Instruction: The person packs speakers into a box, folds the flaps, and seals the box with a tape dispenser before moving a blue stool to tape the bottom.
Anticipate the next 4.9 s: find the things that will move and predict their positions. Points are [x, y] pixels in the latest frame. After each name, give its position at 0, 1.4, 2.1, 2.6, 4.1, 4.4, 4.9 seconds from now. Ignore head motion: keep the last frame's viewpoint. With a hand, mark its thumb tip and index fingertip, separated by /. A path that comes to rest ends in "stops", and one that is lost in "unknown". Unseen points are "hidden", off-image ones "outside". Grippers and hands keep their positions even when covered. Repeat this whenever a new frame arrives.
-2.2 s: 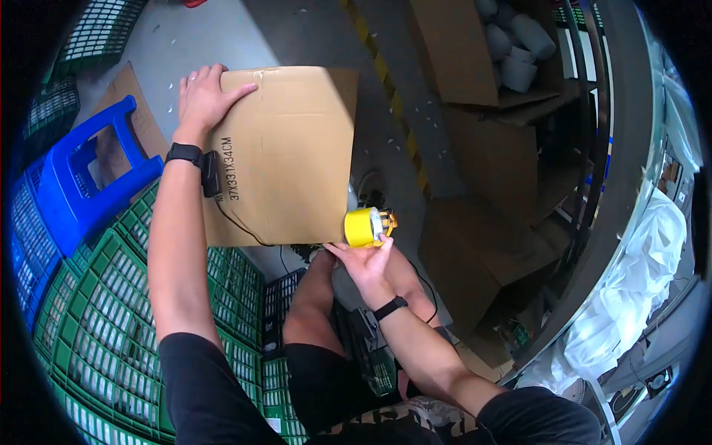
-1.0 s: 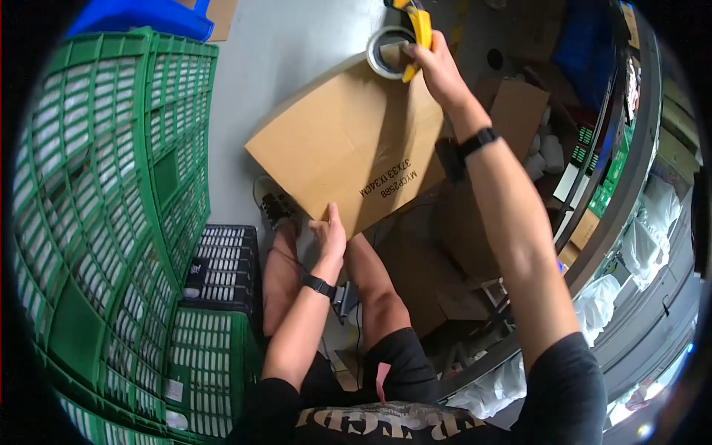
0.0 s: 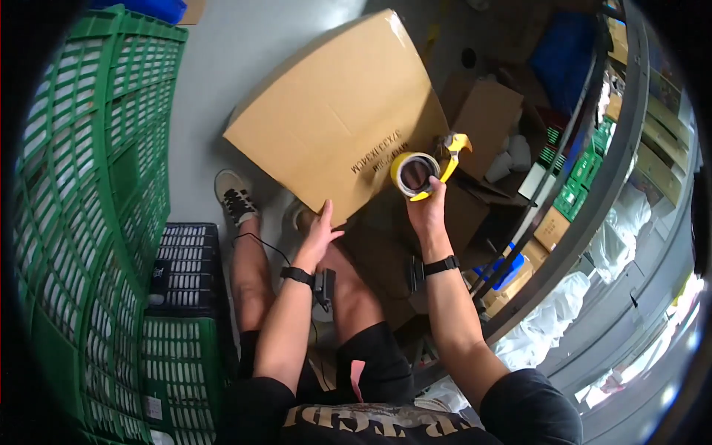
yellow tape dispenser: [426, 169] [320, 271] [325, 251] [308, 228] [312, 227] [356, 253] [376, 269]
left hand: [329, 203]/[333, 204] [290, 241]/[298, 245] [222, 131]/[223, 142] [223, 108]/[223, 118] [261, 120]/[240, 111] [256, 114]/[240, 102] [272, 177]/[270, 177]
right hand: [430, 179]/[420, 163] [336, 298]/[343, 254] [336, 283]/[349, 242] [318, 264]/[334, 220] [328, 260]/[342, 219] [364, 278]/[377, 247] [378, 291]/[395, 264]

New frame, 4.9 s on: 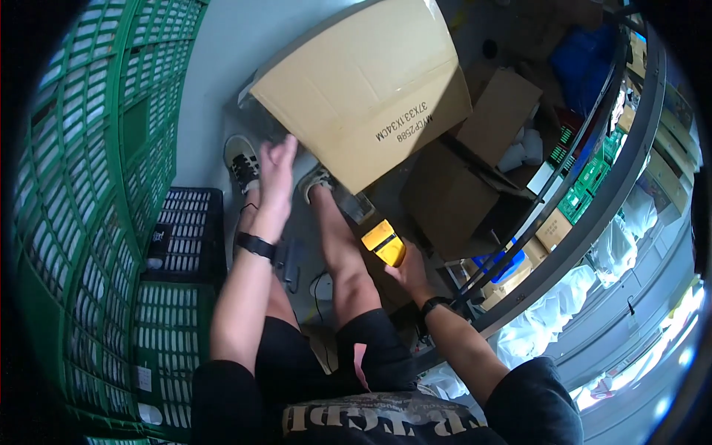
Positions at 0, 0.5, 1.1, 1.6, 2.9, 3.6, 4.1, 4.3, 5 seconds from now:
yellow tape dispenser: [384, 244] [380, 247] [388, 238] [374, 215] [372, 213] [379, 210] [384, 211] [386, 218] [394, 224]
left hand: [287, 137]/[285, 139] [343, 189]/[340, 189] [349, 184]/[343, 186] [356, 194]/[346, 191] [354, 192]/[348, 189] [345, 187]/[340, 188] [347, 187]/[344, 187] [366, 200]/[368, 192] [329, 198]/[353, 176]
right hand: [385, 267]/[404, 240] [382, 265]/[399, 244] [389, 257]/[405, 234] [381, 243]/[395, 222] [373, 233]/[390, 209] [376, 228]/[393, 202] [381, 231]/[402, 209] [382, 237]/[402, 218] [387, 245]/[408, 227]

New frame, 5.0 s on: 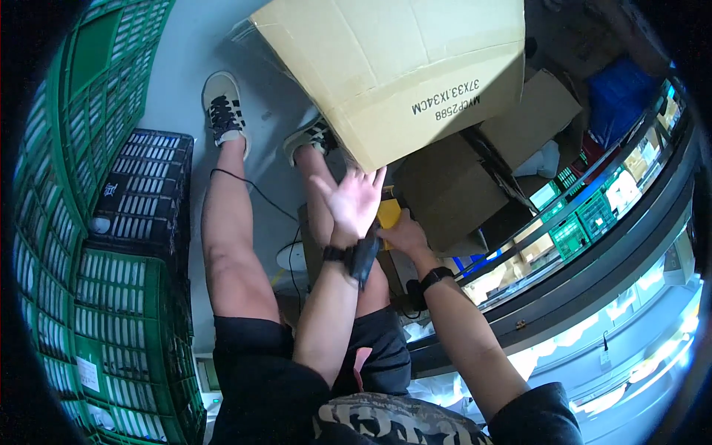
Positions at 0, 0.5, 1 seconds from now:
left hand: [322, 168]/[358, 146] [345, 166]/[356, 153] [332, 161]/[324, 153]

